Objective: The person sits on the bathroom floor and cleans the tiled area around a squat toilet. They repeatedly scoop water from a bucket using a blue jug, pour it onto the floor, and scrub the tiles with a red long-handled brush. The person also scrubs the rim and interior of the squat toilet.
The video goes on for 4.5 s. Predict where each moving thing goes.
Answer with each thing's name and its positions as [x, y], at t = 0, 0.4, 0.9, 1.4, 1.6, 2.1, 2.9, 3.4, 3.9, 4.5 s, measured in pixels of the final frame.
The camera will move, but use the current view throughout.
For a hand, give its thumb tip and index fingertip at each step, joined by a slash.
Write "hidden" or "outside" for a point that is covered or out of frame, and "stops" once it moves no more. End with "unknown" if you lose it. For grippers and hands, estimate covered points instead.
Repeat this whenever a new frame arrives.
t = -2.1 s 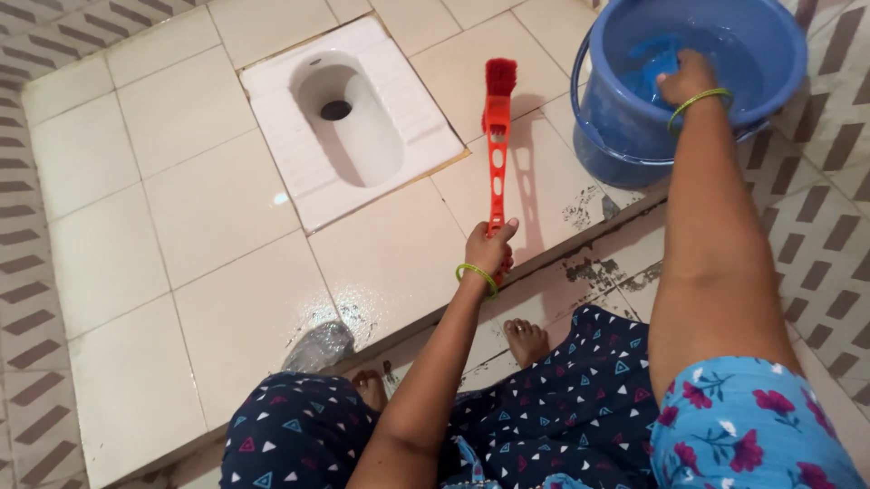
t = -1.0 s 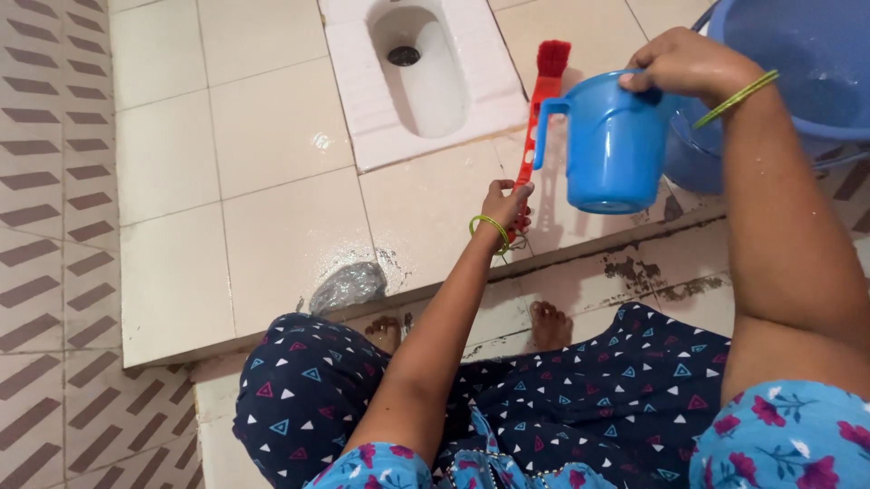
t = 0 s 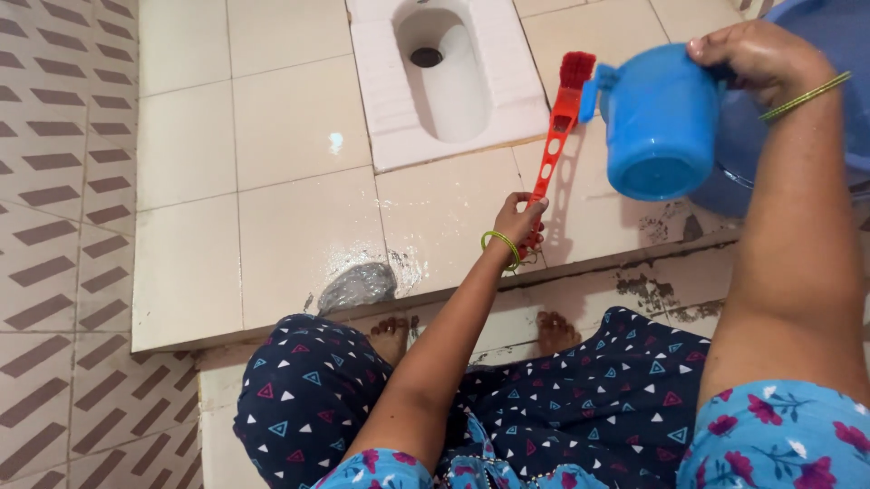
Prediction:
red long-handled brush: [553, 148] [542, 149] [532, 138] [554, 99] [542, 74] [507, 49] [484, 46] [455, 88] [497, 98] [498, 112]
blue plastic jug: [659, 122] [695, 67] [753, 54] [800, 70] [800, 70] hidden hidden hidden hidden hidden
left hand: [546, 201]/[534, 200] [542, 200]/[527, 199] [543, 202]/[532, 199] [555, 161]/[551, 160] [536, 133]/[537, 134] [511, 115]/[509, 110] [497, 106]/[498, 101] [464, 143]/[477, 147] [511, 162]/[513, 158] [507, 176]/[504, 171]
right hand: [693, 49]/[689, 55] outside/[751, 6] [784, 15]/[789, 13] [548, 124]/[546, 133] [532, 98]/[531, 103] [509, 76]/[504, 70] [488, 61]/[488, 77] [460, 115]/[463, 115] [501, 124]/[500, 117] [509, 139]/[506, 142]

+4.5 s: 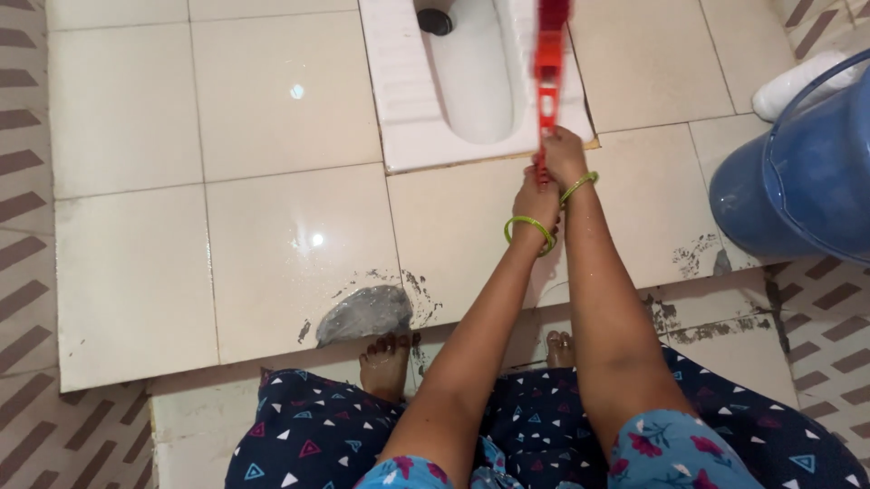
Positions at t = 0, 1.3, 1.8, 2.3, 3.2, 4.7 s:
red long-handled brush: [548, 101] [446, 123] [497, 153] [481, 129] outside outside
left hand: [549, 178]/[542, 169] [464, 188]/[443, 178] [517, 232]/[500, 219] [496, 200]/[483, 189] [435, 24]/[430, 22] [476, 50]/[466, 44]
right hand: [547, 132]/[540, 133] [456, 145]/[448, 136] [509, 187]/[502, 180] [491, 153]/[483, 151] outside [460, 9]/outside

